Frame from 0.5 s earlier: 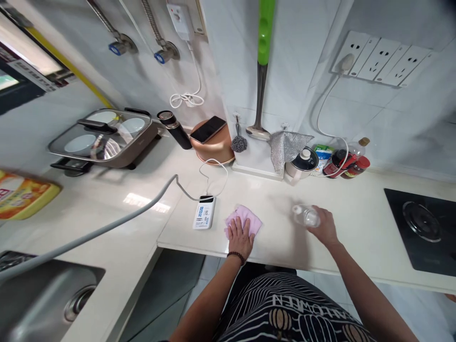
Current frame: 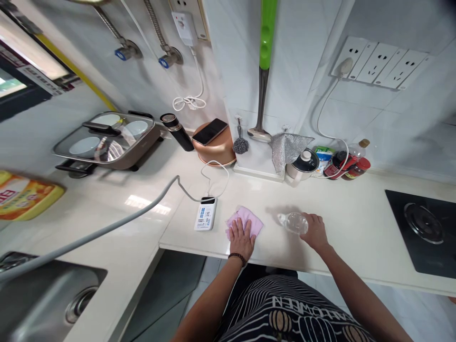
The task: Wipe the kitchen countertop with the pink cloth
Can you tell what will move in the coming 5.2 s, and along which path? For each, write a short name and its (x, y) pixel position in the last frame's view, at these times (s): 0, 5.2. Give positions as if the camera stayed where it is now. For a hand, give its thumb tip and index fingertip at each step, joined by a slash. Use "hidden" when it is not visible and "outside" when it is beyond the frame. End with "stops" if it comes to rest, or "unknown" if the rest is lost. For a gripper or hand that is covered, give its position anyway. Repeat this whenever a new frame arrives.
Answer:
pink cloth: (244, 223) (261, 213)
clear plastic bottle: (294, 222) (341, 222)
left hand: (252, 235)/(248, 221) (260, 222)/(264, 210)

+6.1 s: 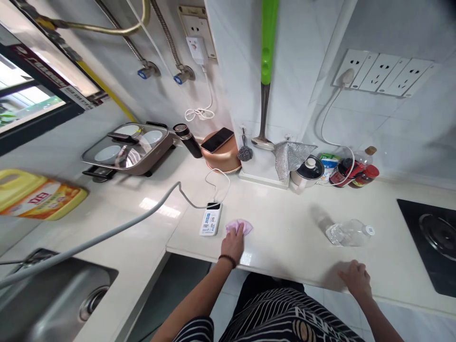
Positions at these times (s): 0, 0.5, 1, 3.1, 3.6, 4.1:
pink cloth: (239, 228) (286, 249) (268, 206) (337, 199) (321, 216) (282, 215)
left hand: (238, 237)/(241, 223) (284, 260)/(291, 248) (269, 216)/(271, 204) (335, 204)/(338, 199) (319, 226)/(327, 222) (277, 222)/(286, 215)

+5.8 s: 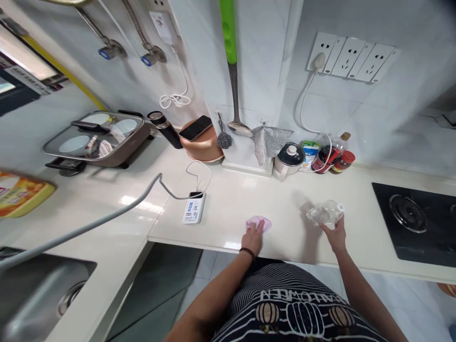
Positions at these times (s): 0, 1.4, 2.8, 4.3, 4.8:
pink cloth: (259, 224) (266, 232) (252, 225) (220, 184) (215, 219)
left hand: (257, 236)/(262, 223) (263, 242)/(271, 231) (246, 232)/(257, 224) (225, 189)/(220, 181) (220, 228)/(216, 215)
right hand: (320, 220)/(336, 210) (310, 217)/(324, 208) (318, 250)/(322, 238) stops

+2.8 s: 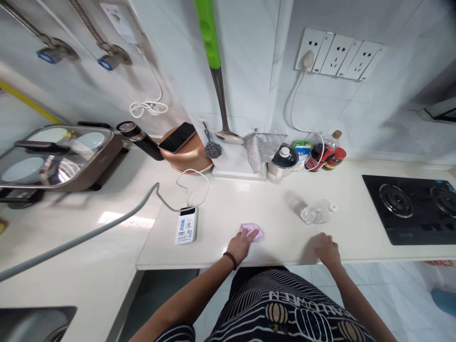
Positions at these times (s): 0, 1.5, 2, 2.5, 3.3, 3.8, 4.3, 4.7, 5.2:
pink cloth: (252, 232) (212, 193) (212, 232) (273, 239) (219, 256) (296, 248) (263, 198) (277, 229) (278, 240)
left hand: (246, 241)/(257, 230) (219, 199)/(212, 190) (219, 241)/(212, 228) (271, 251)/(277, 237) (213, 263)/(222, 258) (292, 254)/(300, 252) (260, 206)/(265, 198) (275, 240)/(279, 226) (219, 232)/(204, 225)
right hand: (319, 247)/(322, 234) (319, 246)/(323, 235) (318, 245)/(322, 237) (318, 246)/(320, 235) (317, 246)/(322, 234) (317, 245)/(322, 234) (321, 249)/(322, 235) (320, 250)/(321, 234) (280, 248)/(281, 232)

